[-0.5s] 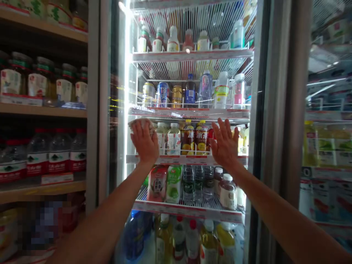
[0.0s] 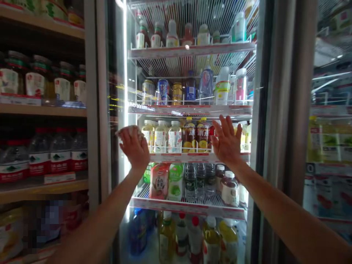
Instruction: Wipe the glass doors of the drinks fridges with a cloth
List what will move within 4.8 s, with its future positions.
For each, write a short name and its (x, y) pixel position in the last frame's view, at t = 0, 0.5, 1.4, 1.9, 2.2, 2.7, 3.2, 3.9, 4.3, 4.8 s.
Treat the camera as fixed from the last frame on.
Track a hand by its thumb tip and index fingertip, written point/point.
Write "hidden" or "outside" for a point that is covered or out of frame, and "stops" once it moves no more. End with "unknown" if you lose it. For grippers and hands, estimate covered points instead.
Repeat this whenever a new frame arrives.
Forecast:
beige cleaning cloth: (130, 134) (121, 143) (140, 114) (150, 108) (190, 113) (184, 103) (191, 112) (157, 133) (185, 154) (179, 154)
left hand: (144, 138)/(136, 128) (137, 147)/(130, 137) (156, 123)/(152, 111) (163, 117)/(160, 106) (194, 126)/(197, 114) (191, 114)/(191, 101) (194, 123)/(197, 111) (163, 146)/(164, 135) (185, 169)/(191, 160) (182, 170)/(187, 159)
right hand: (211, 135)/(212, 120) (211, 135)/(212, 121) (211, 136)/(211, 122) (211, 136)/(211, 123) (210, 129)/(210, 114) (213, 123)/(214, 108) (214, 124)/(215, 108) (215, 126)/(217, 112) (216, 130)/(217, 116) (218, 144)/(221, 129)

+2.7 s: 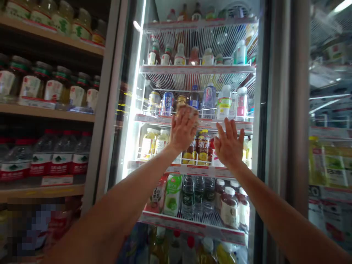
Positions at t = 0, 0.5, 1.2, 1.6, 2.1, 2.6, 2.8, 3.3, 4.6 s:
beige cleaning cloth: (188, 116) (193, 125) (159, 142) (186, 165) (180, 166) (182, 173) (127, 161) (137, 159) (177, 181)
left hand: (194, 127)/(195, 115) (196, 136)/(199, 125) (164, 156)/(166, 145) (185, 182)/(192, 173) (182, 182)/(187, 172) (179, 186)/(186, 177) (143, 170)/(141, 157) (153, 169)/(150, 156) (178, 195)/(185, 184)
right hand: (215, 137)/(216, 123) (216, 138)/(217, 123) (217, 140)/(219, 126) (218, 144)/(219, 130) (219, 158)/(222, 143) (220, 160)/(223, 144) (220, 161)/(223, 145) (221, 162)/(222, 146) (222, 163)/(224, 147)

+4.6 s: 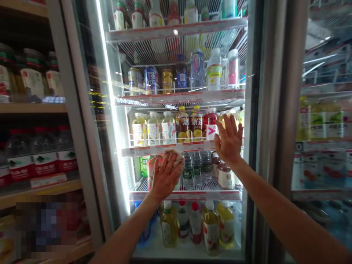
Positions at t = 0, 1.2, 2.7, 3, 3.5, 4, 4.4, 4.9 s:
beige cleaning cloth: (173, 159) (154, 109) (103, 66) (181, 64) (177, 56) (168, 58) (117, 61) (141, 63)
left hand: (176, 171)/(181, 160) (168, 123)/(165, 110) (129, 68)/(120, 57) (187, 80)/(190, 67) (185, 75)/(187, 61) (173, 75)/(174, 63) (136, 68)/(128, 58) (157, 73)/(150, 61)
right hand: (215, 135)/(216, 118) (216, 141)/(217, 125) (204, 80)/(204, 64) (205, 81)/(203, 64) (206, 81)/(204, 67) stops

